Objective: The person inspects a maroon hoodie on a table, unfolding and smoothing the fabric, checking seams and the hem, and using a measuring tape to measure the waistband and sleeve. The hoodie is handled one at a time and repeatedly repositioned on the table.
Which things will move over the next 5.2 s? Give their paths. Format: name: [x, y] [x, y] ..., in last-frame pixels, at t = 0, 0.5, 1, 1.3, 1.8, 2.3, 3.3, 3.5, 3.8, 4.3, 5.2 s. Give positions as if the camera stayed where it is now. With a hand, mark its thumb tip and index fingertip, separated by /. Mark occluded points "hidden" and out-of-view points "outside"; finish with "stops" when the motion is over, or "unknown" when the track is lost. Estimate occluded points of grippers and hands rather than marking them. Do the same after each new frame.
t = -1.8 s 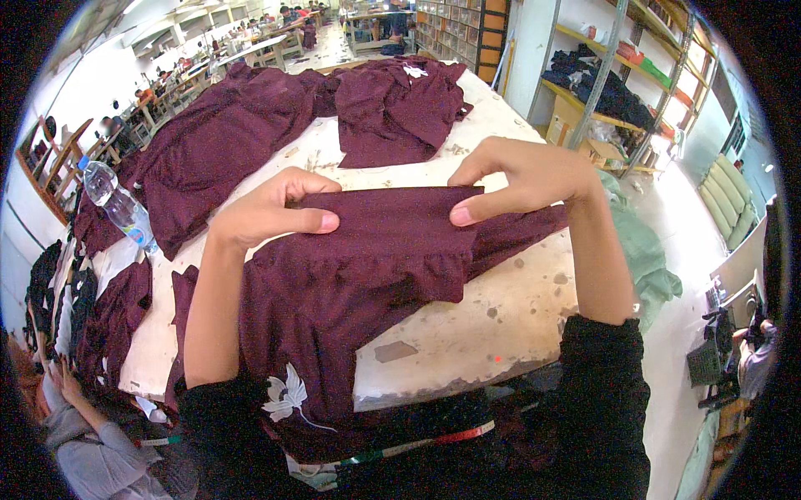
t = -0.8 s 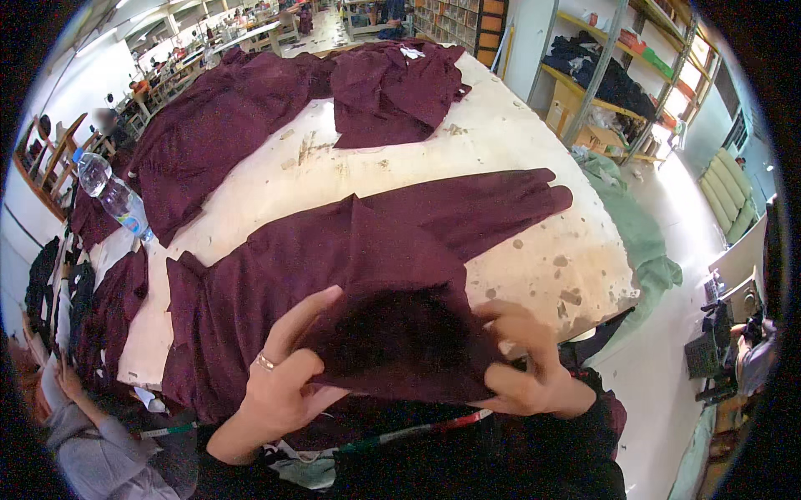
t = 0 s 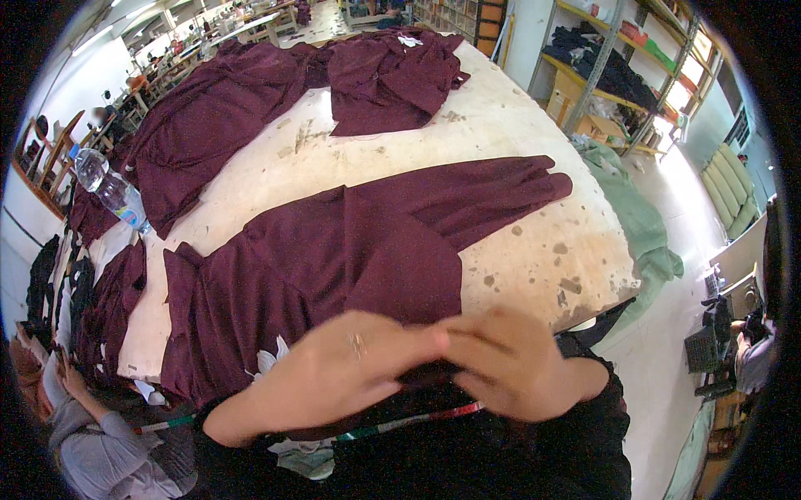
maroon hoodie with white flower print: [307, 265] [324, 263] [319, 266] [337, 254] [310, 259] [298, 274] stops
red, green and white measuring tape: [407, 422] [407, 422] [407, 422] [407, 422] [407, 422] [407, 422] [408, 416] [436, 428] [495, 406] [522, 372] [493, 312]
left hand: [402, 390]/[430, 342] [245, 233]/[243, 234] [241, 235]/[237, 238] [332, 267]/[315, 244] [326, 337]/[331, 297] [243, 258]/[237, 247] [361, 366]/[362, 348] [436, 417]/[443, 387] [409, 421]/[413, 422] [382, 416]/[383, 413] [420, 380]/[421, 328]
right hand: [456, 374]/[429, 339] [552, 148]/[549, 135] [544, 166]/[542, 146] [545, 171]/[545, 147] [544, 169]/[545, 147] [544, 168]/[547, 145] [448, 418]/[443, 403] [456, 422]/[456, 414] [637, 268]/[633, 254] [723, 199]/[729, 197] [512, 327]/[524, 334]

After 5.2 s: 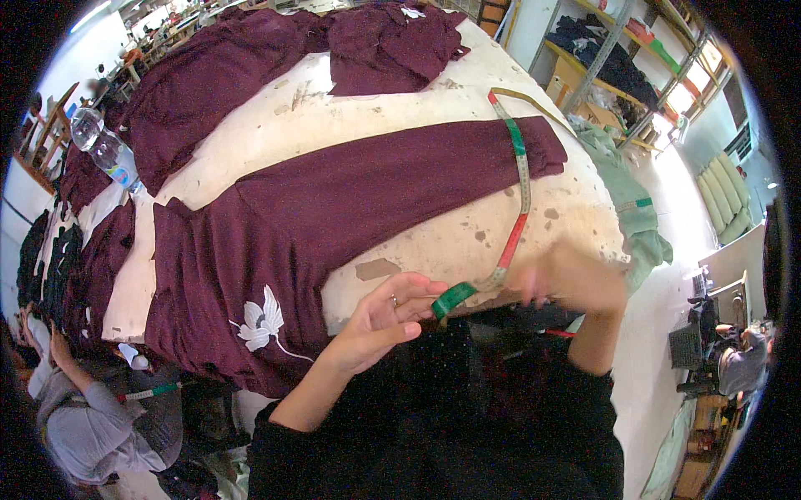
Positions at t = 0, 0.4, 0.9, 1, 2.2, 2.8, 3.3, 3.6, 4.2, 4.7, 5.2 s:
red, green and white measuring tape: [519, 219] [548, 253] [495, 120] [462, 95] [418, 131] [422, 149] [422, 150] [426, 143] [415, 419] [409, 403] [420, 383]
left hand: [420, 328]/[425, 275] [475, 358]/[482, 327] [319, 201]/[341, 210] [245, 184]/[258, 190] [244, 190]/[236, 193] [243, 193]/[236, 199] [244, 194]/[238, 199] [278, 163]/[253, 126] [198, 434]/[188, 414] [256, 424]/[262, 415] [346, 405]/[353, 399]
right hand: [516, 284]/[526, 296] [579, 216]/[526, 210] [647, 67]/[622, 56] [616, 78]/[597, 76] [575, 111]/[567, 110] [553, 136]/[550, 141] [554, 138]/[554, 143] [563, 77]/[558, 70] [616, 319]/[614, 308] [572, 354]/[565, 344] [527, 353]/[532, 344]

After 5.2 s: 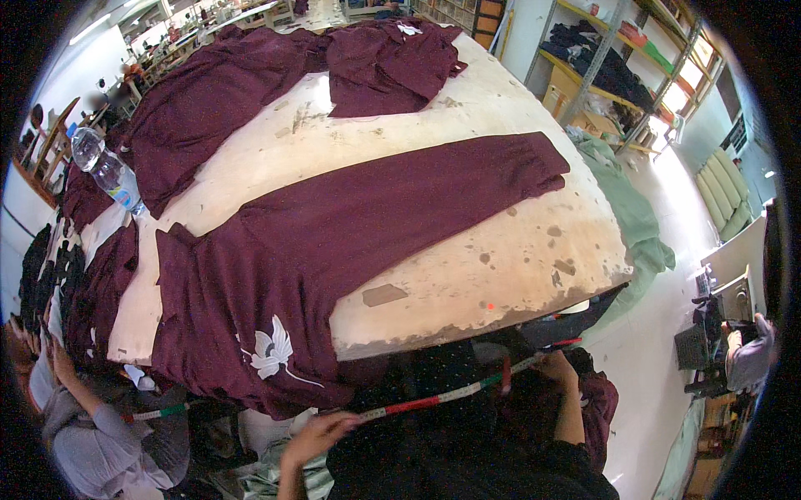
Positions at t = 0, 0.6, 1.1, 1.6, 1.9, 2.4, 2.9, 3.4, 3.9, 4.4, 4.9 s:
maroon hoodie with white flower print: [298, 252] [298, 252] [305, 242] [297, 238] [298, 236] [295, 244] [295, 247] [296, 244] [303, 233] [300, 242] [303, 242]
red, green and white measuring tape: [425, 401] [452, 392] [404, 401] stops
left hand: [353, 427]/[359, 420] [425, 407]/[439, 395] [350, 348]/[348, 327] [348, 343]/[319, 329] [321, 282]/[293, 263] [307, 265]/[314, 260] [338, 266]/[343, 261] [328, 259]/[323, 287] [323, 302]/[329, 306] [337, 263]/[340, 256] [333, 267]/[325, 251]
right hand: [531, 366]/[535, 356] [585, 175]/[595, 172] [404, 365]/[402, 349] [431, 277]/[428, 268] [423, 259]/[427, 259] [431, 255]/[441, 255] [434, 249]/[454, 224] [430, 263]/[438, 265] [441, 296]/[445, 290] [437, 265]/[443, 220] [571, 200]/[574, 184]

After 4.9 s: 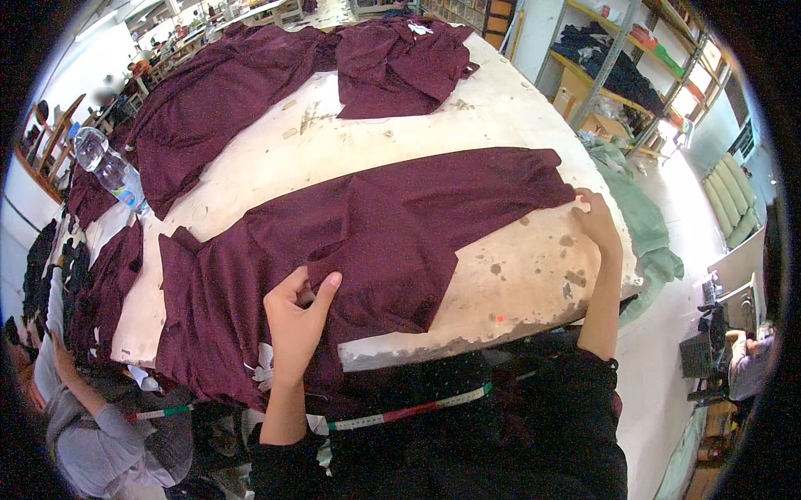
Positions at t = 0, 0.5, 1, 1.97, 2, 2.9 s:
maroon hoodie with white flower print: [304, 247] [319, 244] [281, 260] [273, 263] [274, 261] [290, 228]
left hand: [334, 278]/[326, 260] [354, 229]/[315, 165] [398, 236]/[398, 209] [398, 283]/[373, 240] [396, 282]/[372, 239] [351, 275]/[326, 246]
right hand: [578, 206]/[581, 189] [504, 188]/[491, 166] [507, 288]/[484, 284] [447, 234]/[455, 226] [449, 234]/[458, 226] [468, 246]/[478, 222]

